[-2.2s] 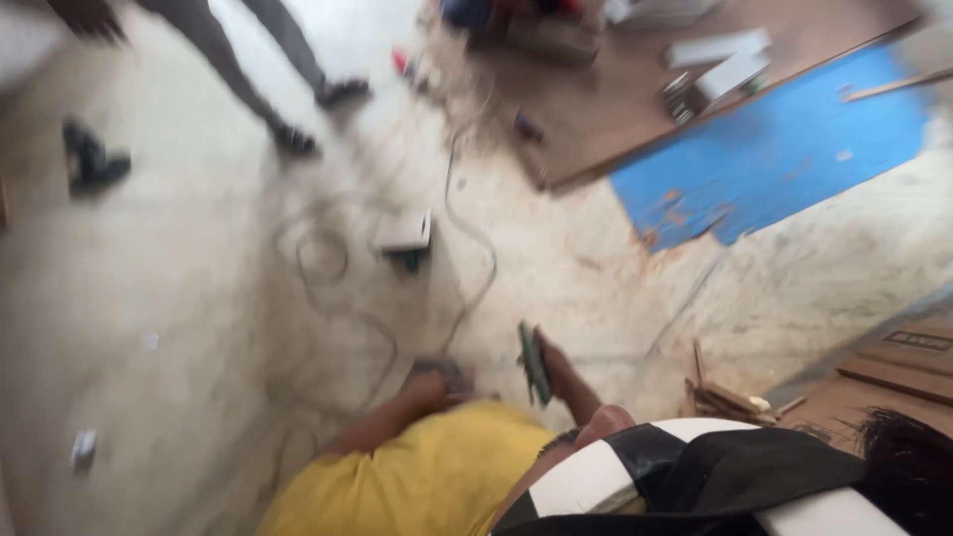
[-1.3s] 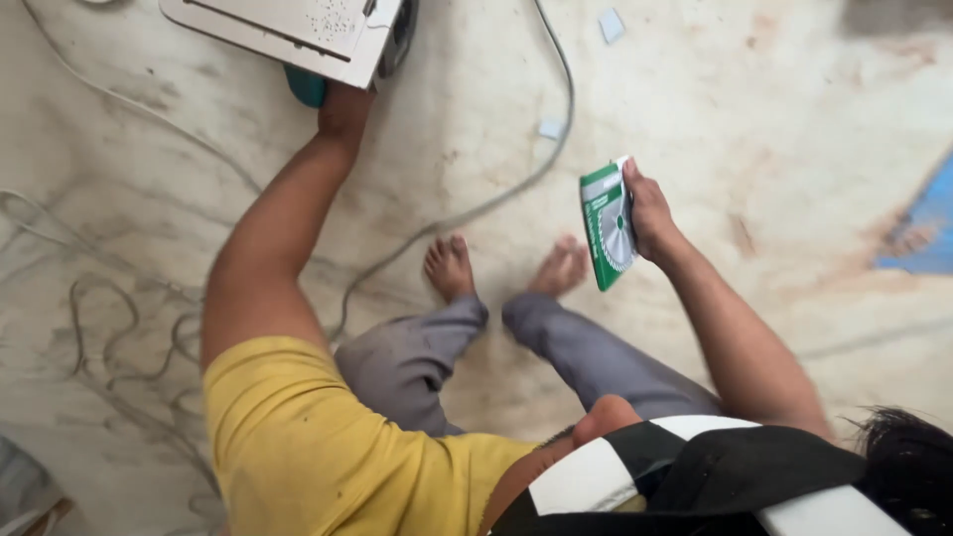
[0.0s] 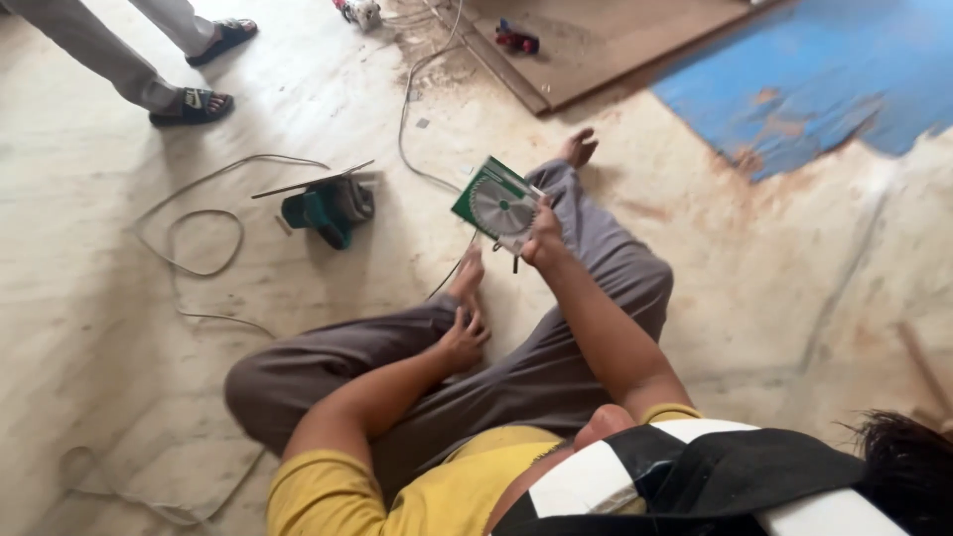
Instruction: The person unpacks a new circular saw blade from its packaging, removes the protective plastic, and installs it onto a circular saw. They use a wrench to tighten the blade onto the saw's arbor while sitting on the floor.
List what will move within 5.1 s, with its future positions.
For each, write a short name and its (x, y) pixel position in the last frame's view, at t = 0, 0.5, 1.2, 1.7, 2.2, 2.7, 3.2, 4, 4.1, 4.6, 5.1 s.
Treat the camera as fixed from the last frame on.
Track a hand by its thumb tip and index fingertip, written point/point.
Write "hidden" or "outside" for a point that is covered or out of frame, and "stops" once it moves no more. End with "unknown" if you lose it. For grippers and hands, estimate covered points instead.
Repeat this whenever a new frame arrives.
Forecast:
green and white saw blade box: (497, 204) (474, 280) (444, 373) (406, 360) (423, 360) (427, 363) (421, 369) (431, 388) (435, 388) (447, 384) (442, 376)
metal wrench with socket key: (509, 256) (507, 311) (477, 355) (461, 340) stops
left hand: (477, 335)/(479, 319) (463, 427)/(457, 432) (448, 419)/(438, 369) (373, 374)/(387, 386) (390, 369)/(399, 384) (400, 374)/(403, 383) (390, 373)/(396, 389) (397, 380)/(401, 394) (403, 383)/(408, 398) (454, 432)/(423, 370) (444, 425)/(417, 365)
right hand: (542, 186)/(513, 186) (512, 255)/(495, 261) (470, 354)/(483, 348) (438, 352)/(434, 361) (450, 360)/(449, 351) (459, 359)/(459, 329) (436, 388)/(439, 330) (443, 351)/(460, 368) (448, 342)/(458, 367) (497, 326)/(488, 358) (493, 322)/(485, 356)

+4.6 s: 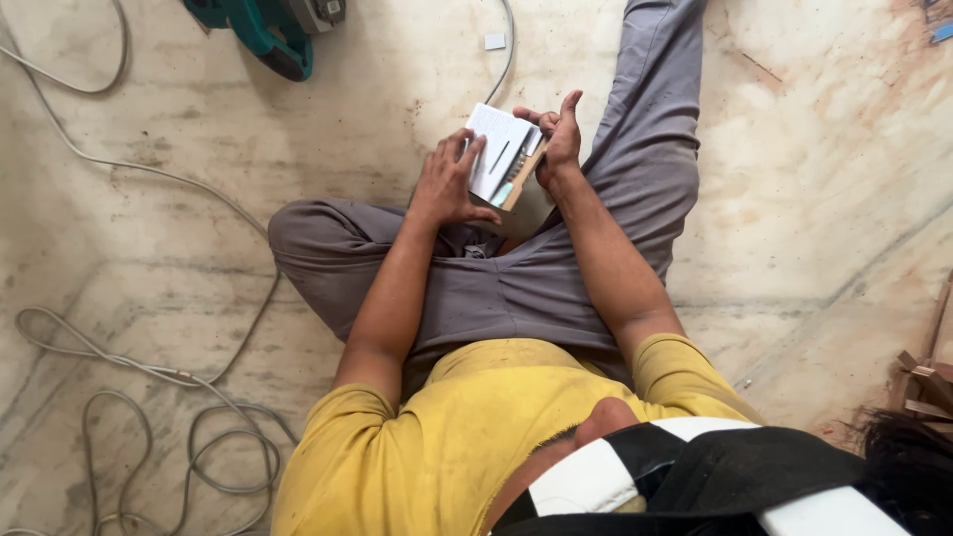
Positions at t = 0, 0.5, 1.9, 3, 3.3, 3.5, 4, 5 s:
green and white saw blade box: (502, 155) (500, 146) (446, 118) (450, 115) (461, 117) (466, 120) (475, 127) (452, 124)
steel circular saw blade: hidden hidden (464, 124) (469, 121) (467, 120) (466, 119) (484, 129) (483, 117)
left hand: (499, 213)/(475, 130) (491, 205)/(469, 123) (411, 112)/(411, 111) (423, 122)/(430, 121) (425, 128)/(431, 124) (443, 126)/(436, 114) (464, 172)/(460, 130) (424, 158)/(434, 135)
right hand: (587, 91)/(559, 133) (591, 88)/(562, 135) (494, 137)/(513, 122) (498, 121)/(514, 133) (499, 119)/(516, 136) (498, 114)/(515, 130) (504, 109)/(534, 92) (514, 100)/(514, 79)

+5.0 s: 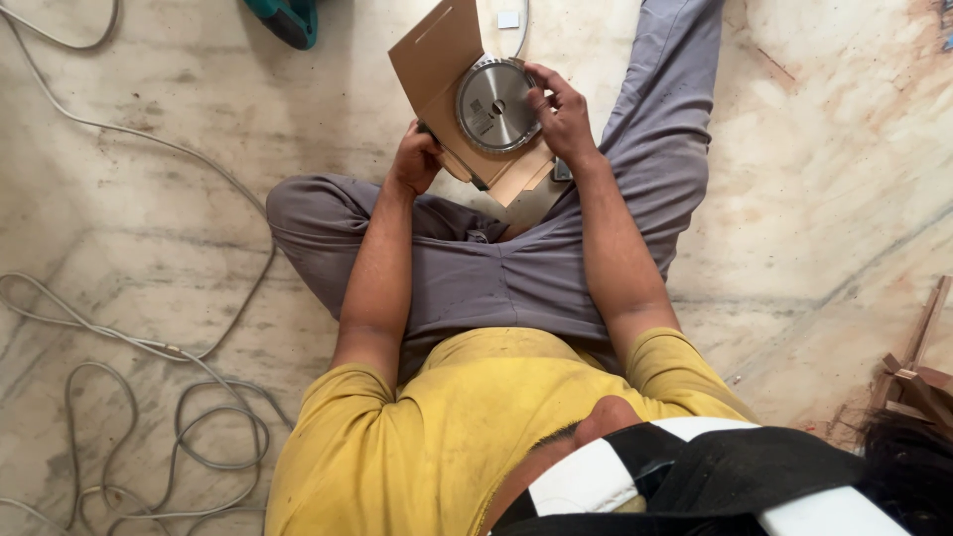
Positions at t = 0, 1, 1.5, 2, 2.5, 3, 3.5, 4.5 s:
green and white saw blade box: (465, 112) (475, 113) (423, 103) (344, 163) (351, 192) (451, 174) (497, 178) (503, 182)
steel circular saw blade: (497, 106) (513, 135) (598, 153) (608, 164) (593, 186) (584, 237) (569, 239) (556, 234)
left hand: (436, 146)/(447, 122) (428, 137)/(439, 113) (422, 155)/(417, 126) (379, 149)/(399, 126) (357, 164)/(404, 138) (405, 184)/(494, 169) (441, 169)/(520, 160) (470, 155)/(525, 156)
right hand: (530, 89)/(530, 66) (508, 152)/(527, 115) (593, 177)/(607, 199) (666, 150)/(639, 139) (648, 144)/(612, 162) (582, 164)/(577, 135) (553, 183)/(547, 173) (549, 174)/(572, 119)

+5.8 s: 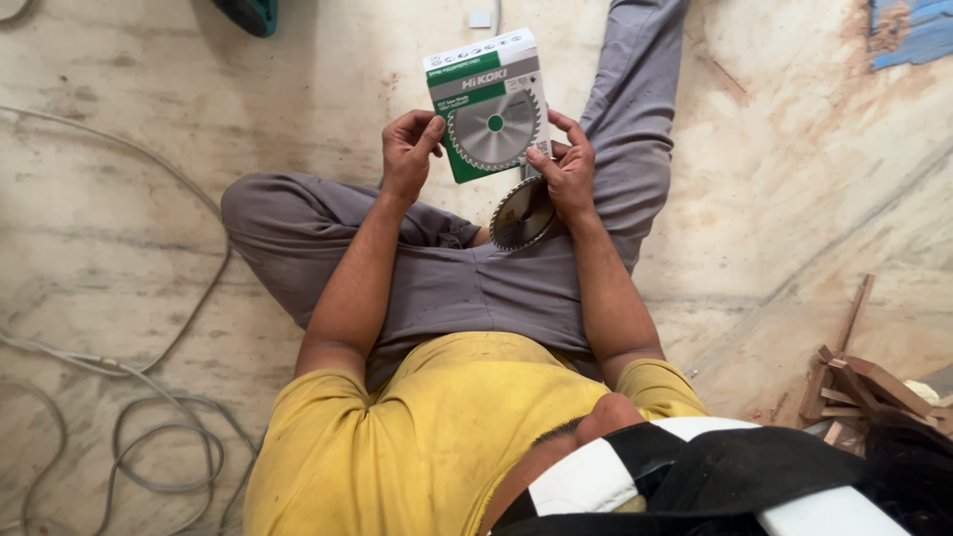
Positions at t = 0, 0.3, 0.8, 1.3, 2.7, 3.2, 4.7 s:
green and white saw blade box: (487, 109) (667, 64) (804, 76) stops
steel circular saw blade: (523, 214) (612, 173) (506, 185) (468, 169) (491, 163) (481, 168) (490, 160)
left hand: (438, 122)/(445, 125) (430, 120)/(443, 125) (486, 161)/(496, 154) (437, 132)/(454, 146) (454, 152)/(450, 141) (443, 150)/(445, 122) (462, 164)/(451, 170)
right hand: (528, 150)/(547, 110) (661, 125)/(682, 107) (580, 124)/(559, 134) (501, 161)/(499, 163) (521, 153)/(530, 151) (510, 157)/(518, 154) (526, 161)/(532, 161)

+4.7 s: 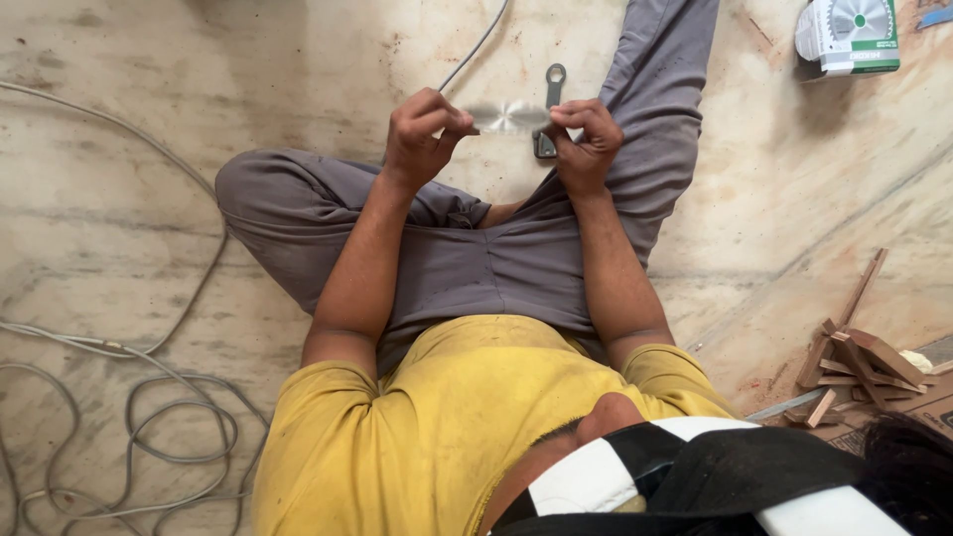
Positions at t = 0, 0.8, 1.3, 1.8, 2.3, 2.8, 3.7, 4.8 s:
steel circular saw blade: (506, 119) (512, 132) (498, 129) (483, 156) (479, 169) (503, 164) (512, 164) (384, 17)
left hand: (475, 122)/(464, 129) (497, 166)/(492, 83) (485, 117)/(482, 70) (485, 116)/(465, 129) (491, 122)/(473, 135) (515, 117)/(493, 124) (540, 104)/(531, 113) (365, 33)/(369, 47)
right hand: (545, 121)/(552, 122) (539, 109)/(533, 106) (507, 132)/(500, 128) (539, 114)/(520, 126) (519, 135)/(516, 130) (539, 126)/(546, 124) (548, 123)/(559, 122) (672, 91)/(681, 92)

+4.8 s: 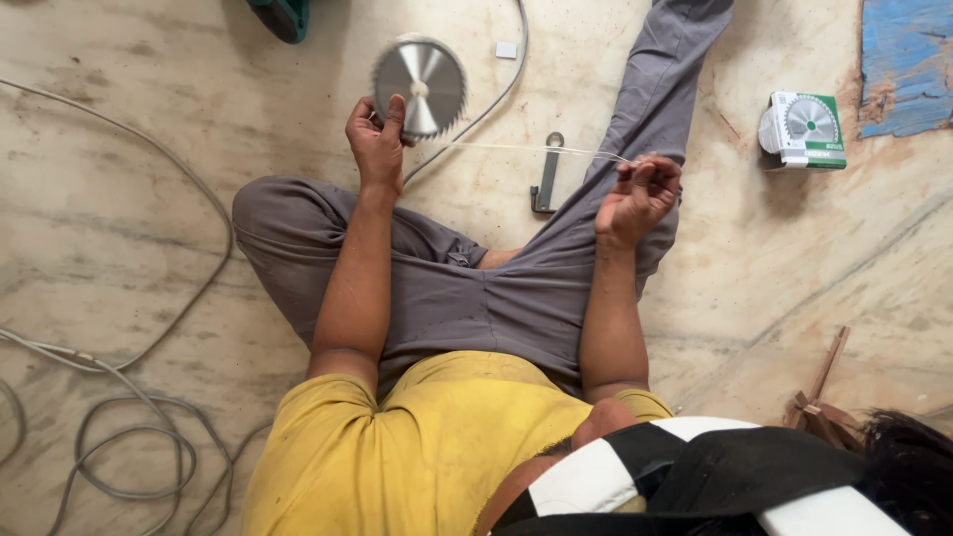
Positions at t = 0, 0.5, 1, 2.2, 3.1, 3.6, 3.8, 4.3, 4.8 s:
steel circular saw blade: (418, 88) (345, 85) (394, 83) (618, 126) (412, 97) (430, 122) stops
clear plastic protective strip: (529, 147) (532, 148) (674, 165) (463, 128) (495, 111) (603, 139) (659, 166) (696, 178) (665, 183)
left hand: (402, 97)/(401, 109) (365, 93)/(355, 91) (405, 103)/(400, 93) (383, 88)/(379, 97) (380, 90)/(394, 116) (385, 117)/(397, 111) (388, 115)/(406, 128) (384, 114)/(403, 138) (385, 108)/(402, 134)
right hand: (645, 164)/(651, 165) (709, 160)/(713, 162) (672, 150)/(679, 143) (628, 150)/(619, 150) (504, 160)/(504, 146) (583, 143)/(592, 129) (671, 161)/(691, 159) (692, 193)/(704, 183) (661, 187)/(672, 173)

